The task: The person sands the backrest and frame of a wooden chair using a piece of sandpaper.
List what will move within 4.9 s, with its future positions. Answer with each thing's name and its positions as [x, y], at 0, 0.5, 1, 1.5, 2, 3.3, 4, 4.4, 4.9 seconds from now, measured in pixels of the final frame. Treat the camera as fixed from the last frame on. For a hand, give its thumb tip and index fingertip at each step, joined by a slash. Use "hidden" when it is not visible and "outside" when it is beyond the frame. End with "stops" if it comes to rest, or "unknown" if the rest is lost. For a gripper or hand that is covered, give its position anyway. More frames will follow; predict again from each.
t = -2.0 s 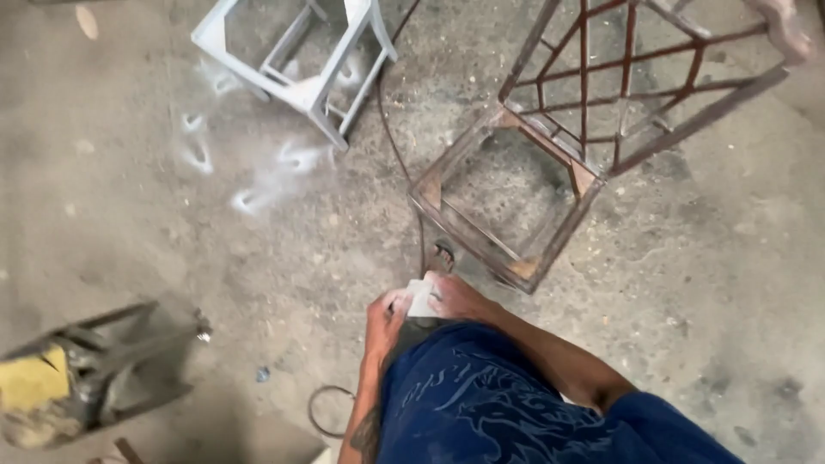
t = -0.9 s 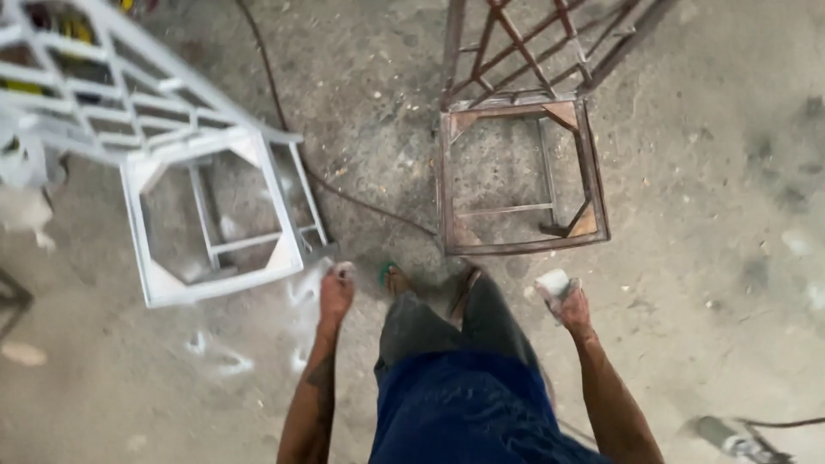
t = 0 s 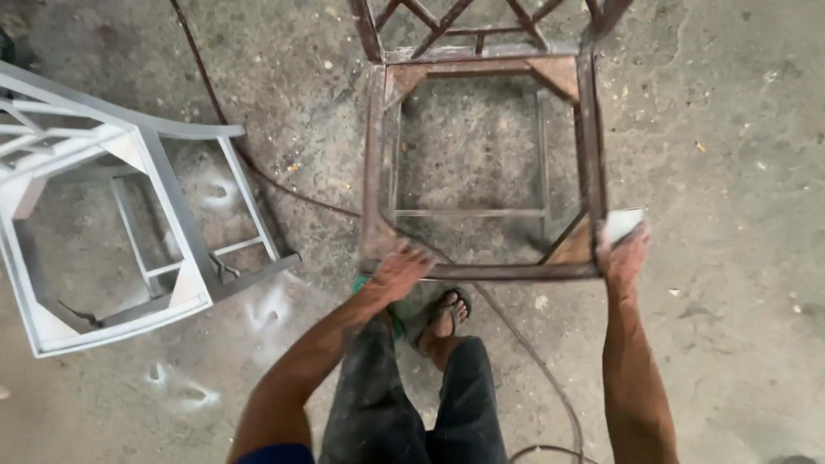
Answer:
brown wooden lattice-back chair frame: [481, 63] [489, 64] [490, 48] [482, 69] [493, 68] [473, 76] [512, 59] [514, 60] [502, 61]
gray piece of sandpaper: [623, 226] [585, 235] [576, 238] [566, 277] [574, 275] [570, 273] [526, 134] [518, 58] [542, 25]
left hand: [413, 258]/[428, 241] [401, 272]/[411, 249] [391, 256]/[399, 254] [388, 299]/[395, 285] [387, 140]/[363, 116] [438, 169]/[436, 171] [396, 75]/[366, 63] [393, 69]/[365, 61] [388, 74]/[359, 62]
right hand: [600, 228]/[649, 216] [574, 228]/[583, 233] [564, 235]/[572, 231] [554, 278]/[559, 282] [563, 279]/[569, 273] [557, 273]/[559, 282] [511, 123]/[532, 124] [505, 33]/[544, 21] [547, 8]/outside

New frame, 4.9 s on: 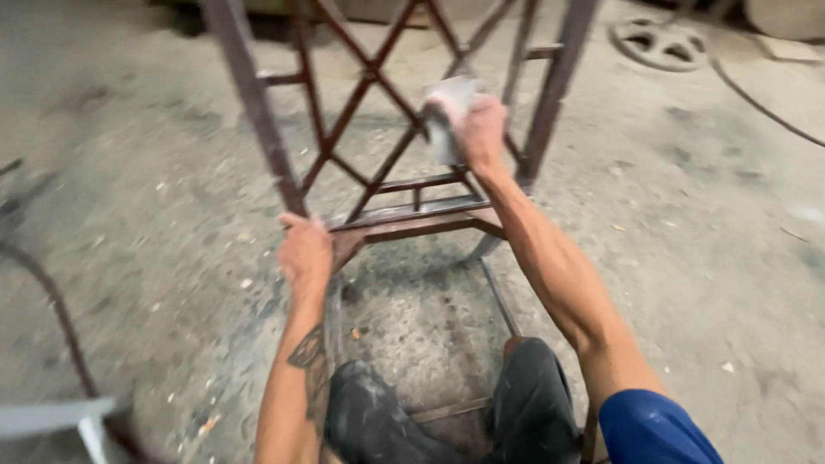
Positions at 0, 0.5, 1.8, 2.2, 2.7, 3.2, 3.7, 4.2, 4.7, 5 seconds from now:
gray piece of sandpaper: [450, 117] [445, 125] [463, 105] [456, 117] [455, 119] [462, 111] [455, 111] [480, 84] [459, 111] [464, 109]
right hand: [448, 99]/[471, 87] [429, 102]/[455, 107] [449, 79]/[477, 95] [449, 102]/[463, 109] [432, 106]/[458, 100] [429, 99]/[463, 94] [422, 103]/[444, 108] [453, 60]/[492, 78] [443, 85]/[464, 81] [447, 89]/[472, 108]

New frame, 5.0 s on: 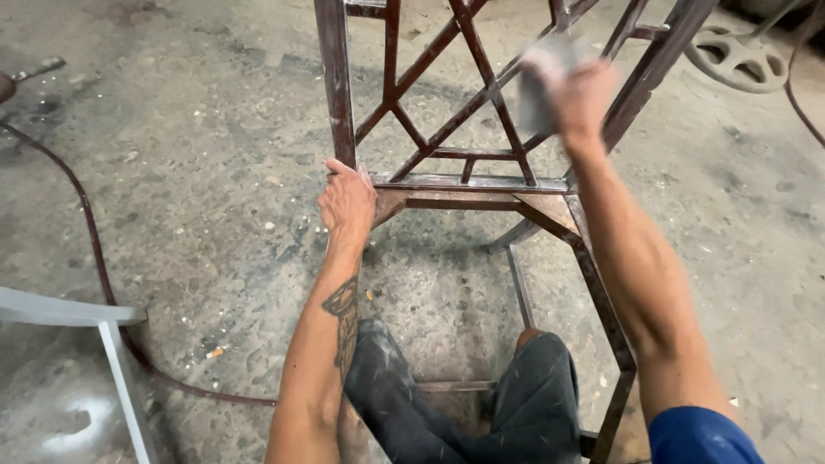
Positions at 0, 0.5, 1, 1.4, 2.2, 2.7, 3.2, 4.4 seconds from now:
gray piece of sandpaper: [547, 82] [542, 80] [566, 42] [564, 10] outside [565, 27] [560, 25] [549, 82]
right hand: [535, 56]/[556, 83] [543, 42]/[586, 51] [571, 2]/[585, 14] outside/[571, 4] outside outside/[583, 5] outside [509, 72]/[551, 81]

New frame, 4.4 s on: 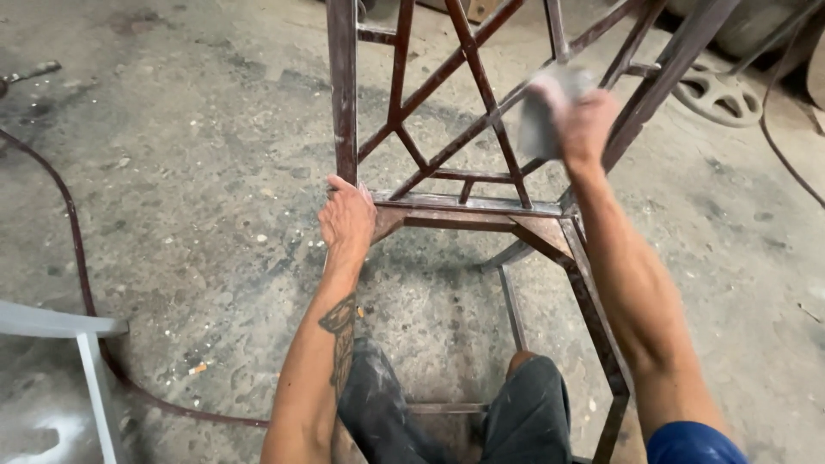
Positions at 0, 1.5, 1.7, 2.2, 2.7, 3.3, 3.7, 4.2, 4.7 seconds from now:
gray piece of sandpaper: [548, 112] [532, 120] [529, 122] [571, 89] [558, 104] [550, 103] [537, 118] [551, 99] [543, 23]
right hand: [511, 101]/[550, 111] [518, 82]/[555, 107] [514, 89]/[547, 110] [555, 59]/[601, 81] [533, 81]/[565, 116] [526, 66]/[556, 82] [528, 80]/[557, 91] [521, 89]/[548, 102] outside/[545, 11]

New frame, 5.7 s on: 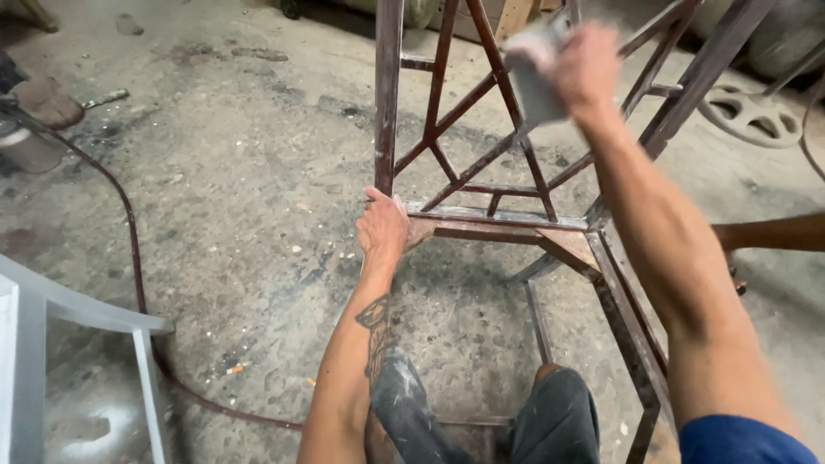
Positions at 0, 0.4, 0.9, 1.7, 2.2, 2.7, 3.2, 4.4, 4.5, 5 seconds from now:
brown wooden lattice-back chair frame: [490, 228] [489, 230] [544, 246] [501, 232] stops
gray piece of sandpaper: [541, 71] [522, 189] [539, 249] [517, 55] [538, 18] [525, 41] [549, 24] [545, 16] [533, 41] [539, 15]
left hand: [395, 197]/[365, 190] [398, 198]/[376, 196] [554, 287]/[543, 259] [541, 62]/[494, 60] [556, 37]/[515, 8] [556, 48]/[511, 52] [577, 26]/[531, 24] [564, 24]/[524, 35] [565, 37]/[515, 45] [568, 22]/[515, 27]
right hand: [521, 48]/[557, 55] [511, 172]/[536, 191] [522, 296]/[523, 270] [596, 208]/[624, 206] [588, 209]/[624, 204] [587, 209]/[624, 205] [591, 209]/[623, 207] stops

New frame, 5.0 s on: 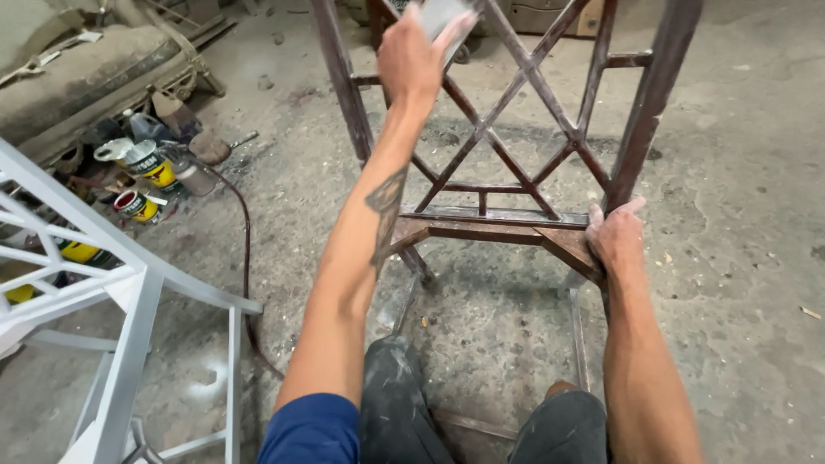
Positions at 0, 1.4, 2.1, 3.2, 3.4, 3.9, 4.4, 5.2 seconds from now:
brown wooden lattice-back chair frame: [482, 228] [484, 228] [482, 232] [484, 228] [478, 230] [451, 231] [475, 229] [476, 226]
gray piece of sandpaper: [445, 21] [456, 25] [430, 149] [430, 221] [426, 219] [449, 192] outside [552, 36]
left hand: [472, 21]/[430, 36] [474, 18]/[434, 15] [447, 143]/[427, 125] [423, 218]/[426, 211] [417, 211]/[420, 205] [445, 203]/[457, 199] [394, 224]/[366, 215] [388, 218]/[368, 217]
right hand: [595, 206]/[634, 203] [596, 207]/[636, 204] [594, 210]/[641, 205] [581, 204]/[636, 199] [592, 193]/[640, 177] [450, 248]/[445, 185] outside [591, 80]/[530, 24]

